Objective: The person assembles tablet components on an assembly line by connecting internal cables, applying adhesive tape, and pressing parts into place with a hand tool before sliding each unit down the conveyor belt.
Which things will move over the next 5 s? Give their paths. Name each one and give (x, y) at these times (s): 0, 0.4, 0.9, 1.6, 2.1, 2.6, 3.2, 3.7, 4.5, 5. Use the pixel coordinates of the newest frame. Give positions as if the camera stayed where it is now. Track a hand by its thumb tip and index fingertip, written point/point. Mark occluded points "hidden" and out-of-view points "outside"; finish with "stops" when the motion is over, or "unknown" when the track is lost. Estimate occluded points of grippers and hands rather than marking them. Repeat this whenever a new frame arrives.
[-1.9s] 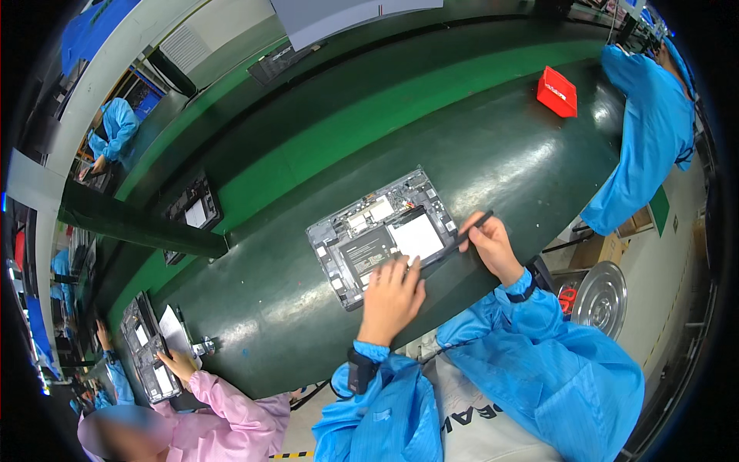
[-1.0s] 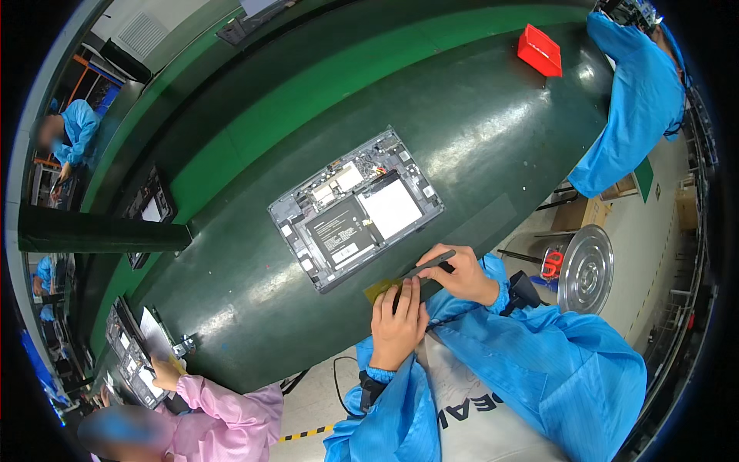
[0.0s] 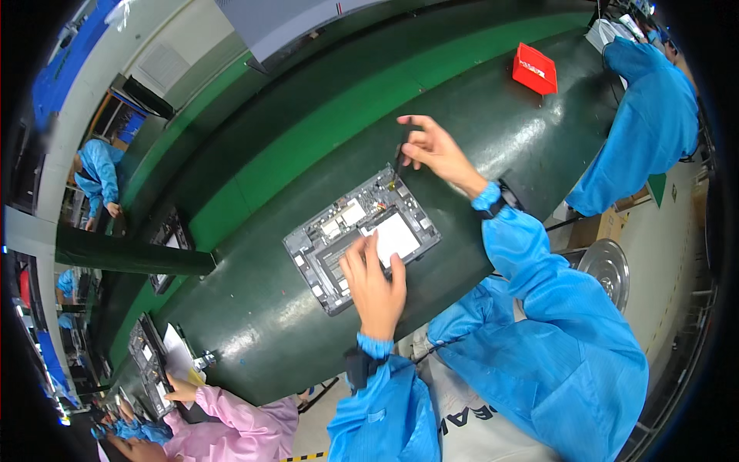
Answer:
open tablet with exposed battery: (360, 237) (360, 237) (360, 237) (360, 237) (360, 231) (342, 201) (280, 136) stops
black tweezers: (401, 157) (377, 163) (366, 174) (365, 175) (394, 148) (408, 136) (409, 139) (444, 189) (450, 197) (428, 259)
clear backing strip with yellow tape: (390, 314) (392, 313) (395, 312) (395, 312) (395, 312) (395, 312) (377, 299) (384, 261) (390, 276) (388, 266)
small yellow tape piece: (393, 185) (382, 200) (378, 211) (381, 212) hidden hidden hidden hidden hidden hidden
left hand: (395, 259)/(378, 233) (395, 234)/(391, 210) (390, 237)/(393, 216) (394, 237)/(392, 214) (369, 203)/(361, 185) (361, 242)/(363, 225) (382, 305)/(385, 287) (402, 276)/(391, 249) (410, 287)/(405, 261) (414, 285)/(401, 268)
right hand: (402, 149)/(396, 127) (376, 162)/(373, 144) (366, 177)/(363, 160) (365, 179)/(363, 162) (392, 142)/(391, 138) (406, 126)/(402, 128) (411, 127)/(413, 133) (448, 183)/(441, 182) (463, 181)/(455, 189) (431, 263)/(422, 260)

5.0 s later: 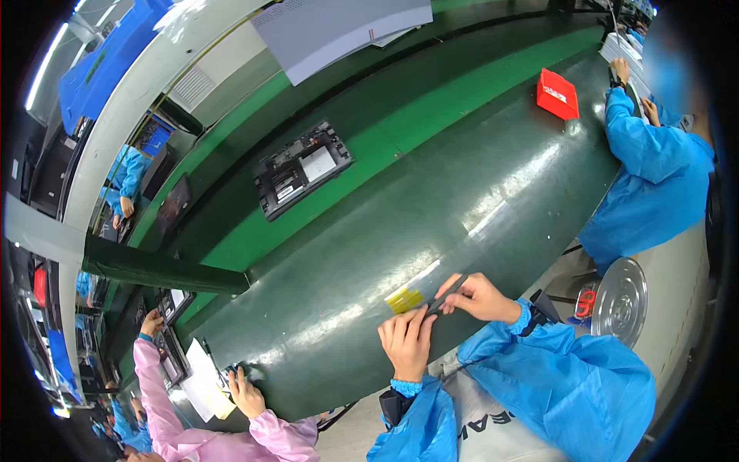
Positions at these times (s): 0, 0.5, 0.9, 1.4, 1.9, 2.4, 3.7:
black tweezers: (446, 295) (452, 288) (453, 261) (459, 270) (502, 122) (469, 121) (435, 136)
clear backing strip with yellow tape: (405, 300) (405, 300) (417, 286) (422, 283) (439, 266) stops
small yellow tape piece: hidden hidden hidden (434, 278) hidden hidden (433, 163)
left hand: (432, 318)/(419, 302) (430, 312)/(423, 299) (444, 302)/(436, 283) (448, 299)/(442, 281) (409, 294)/(397, 270) (295, 209)/(303, 211) (319, 195)/(327, 197)
right hand: (448, 298)/(439, 295) (453, 289)/(446, 286) (453, 265)/(449, 263) (457, 274)/(451, 263) (508, 116)/(502, 112) (470, 112)/(471, 109) (433, 126)/(433, 117)

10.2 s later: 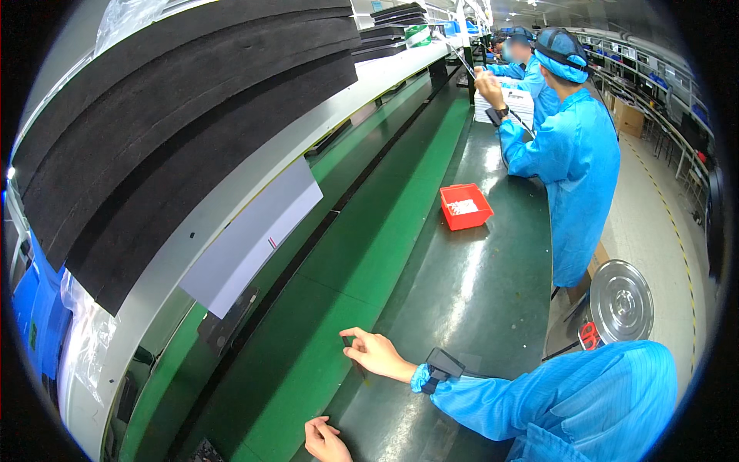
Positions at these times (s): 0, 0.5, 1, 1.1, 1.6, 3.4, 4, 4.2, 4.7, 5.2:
left hand: (321, 422)/(329, 418) (321, 422)/(329, 418) (321, 422)/(328, 417) (321, 422)/(328, 417) (321, 422)/(329, 418) (321, 422)/(329, 417) (321, 422)/(329, 417) (320, 421)/(329, 417) (322, 424)/(331, 419) outside

